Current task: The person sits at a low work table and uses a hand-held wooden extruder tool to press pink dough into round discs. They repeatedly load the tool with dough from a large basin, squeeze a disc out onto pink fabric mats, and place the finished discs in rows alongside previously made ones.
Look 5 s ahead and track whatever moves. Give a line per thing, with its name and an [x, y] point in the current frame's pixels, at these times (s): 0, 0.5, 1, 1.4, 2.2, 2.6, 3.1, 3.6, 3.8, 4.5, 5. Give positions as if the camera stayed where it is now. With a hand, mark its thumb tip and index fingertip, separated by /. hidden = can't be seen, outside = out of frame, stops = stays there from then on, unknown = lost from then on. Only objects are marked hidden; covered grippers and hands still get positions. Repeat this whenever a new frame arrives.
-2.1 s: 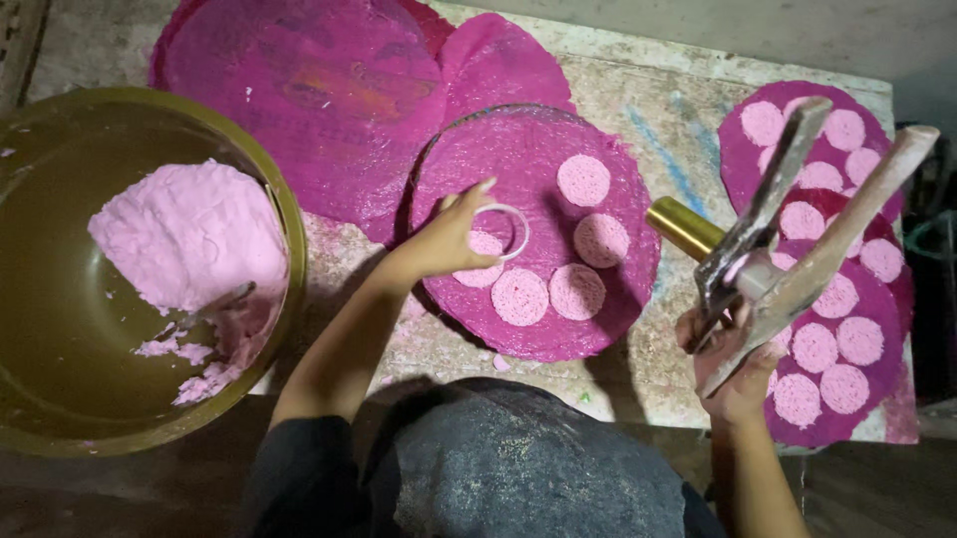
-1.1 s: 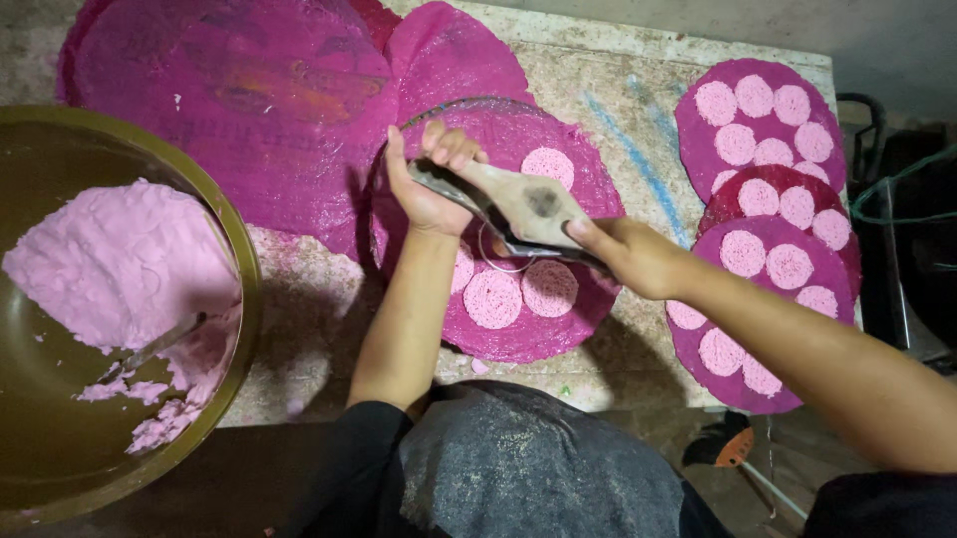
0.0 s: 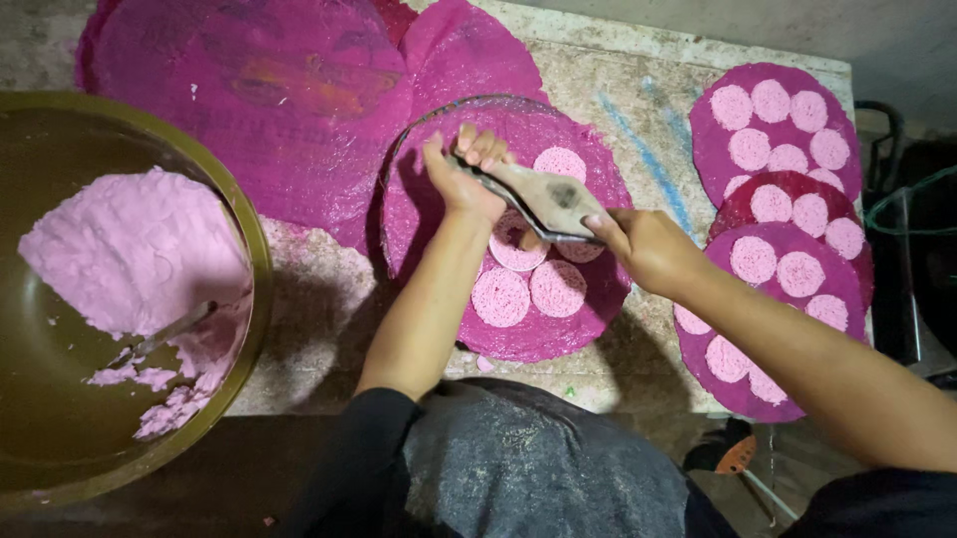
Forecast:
wooden dough extruder with brass barrel: [547, 202] [546, 183] [586, 183] [654, 213] [676, 250] [685, 259] [685, 259] [683, 260] [681, 260] [482, 427] [365, 443]
white plastic ring mold: [517, 242] [517, 242] [517, 242] [517, 242] [515, 240] [518, 238] [512, 240] [514, 235] [514, 233] [443, 180] [443, 180]
left hand: [430, 118]/[459, 145] [432, 88]/[469, 111] [480, 222]/[495, 195] [494, 211]/[515, 207] [519, 242]/[524, 226] [540, 245]/[535, 235] [520, 221]/[518, 213] [510, 272]/[506, 195] [510, 271]/[503, 194] [480, 433]/[507, 393] [284, 454]/[282, 425]
right hand: [585, 221]/[597, 240] [590, 205]/[598, 218] [627, 213]/[609, 242] [682, 265]/[634, 279] [701, 301]/[648, 307] [705, 309]/[651, 310] [706, 309]/[652, 310] [701, 309]/[649, 312] [702, 311]/[649, 314] [551, 436]/[567, 369] [480, 439]/[469, 399]

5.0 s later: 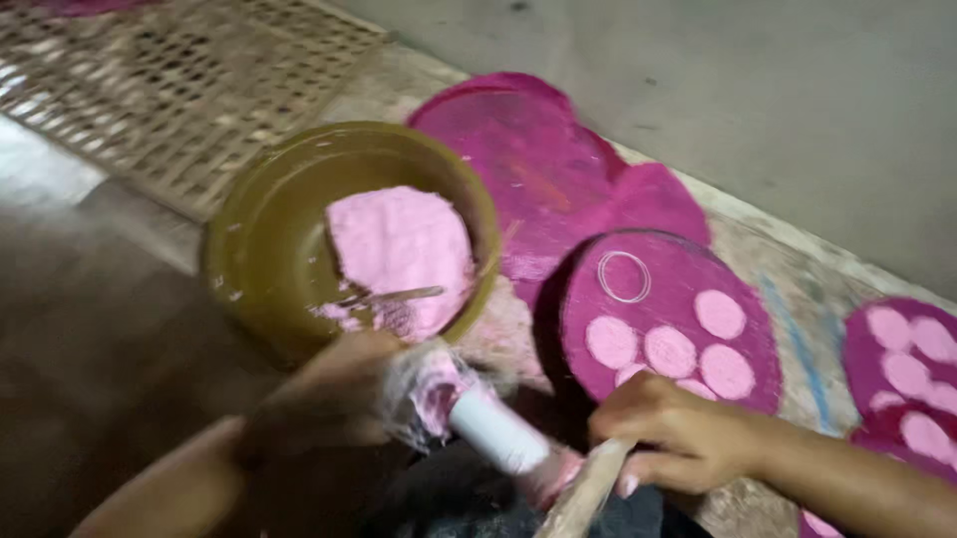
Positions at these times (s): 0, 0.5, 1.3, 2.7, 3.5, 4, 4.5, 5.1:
wooden dough extruder with brass barrel: [501, 441] [320, 266] [310, 297] [373, 270] [326, 231] [363, 256] [338, 279] [310, 255]
thin metal spatula: [395, 296] hidden hidden [431, 238] [433, 281] [457, 248] [398, 262] [384, 242]
left hand: [428, 419]/[434, 397] [350, 305]/[355, 296] [339, 282]/[308, 266] [388, 274]/[369, 228] [352, 243]/[313, 203] [364, 251]/[335, 205] [362, 281]/[357, 254] [340, 256]/[314, 232]
right hand: [617, 477]/[603, 447] [436, 263]/[422, 238] [443, 308]/[441, 297] [463, 245]/[449, 231] [460, 292]/[434, 260] [467, 256]/[459, 251] [465, 268]/[462, 260] [452, 265]/[438, 243]

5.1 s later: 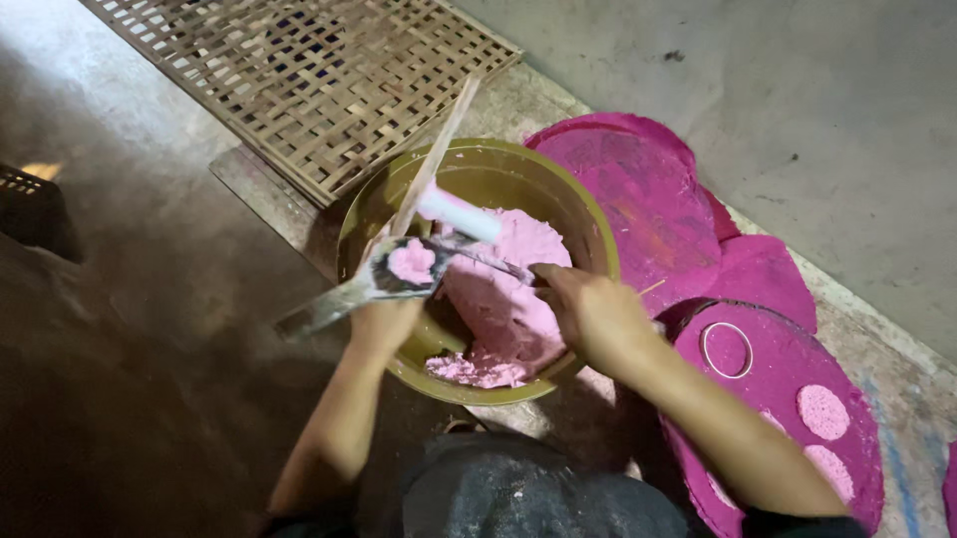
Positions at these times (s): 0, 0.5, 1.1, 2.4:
wooden dough extruder with brass barrel: [408, 257] [458, 276] [384, 222] [745, 492]
thin metal spatula: [490, 263] [518, 293] [508, 248] [500, 260]
left hand: [436, 264]/[417, 235] [457, 267]/[439, 227] [411, 266]/[415, 248] [717, 488]/[734, 464]
right hand: [551, 301]/[541, 275] [537, 301]/[534, 303] [555, 245]/[547, 183] outside/[745, 495]

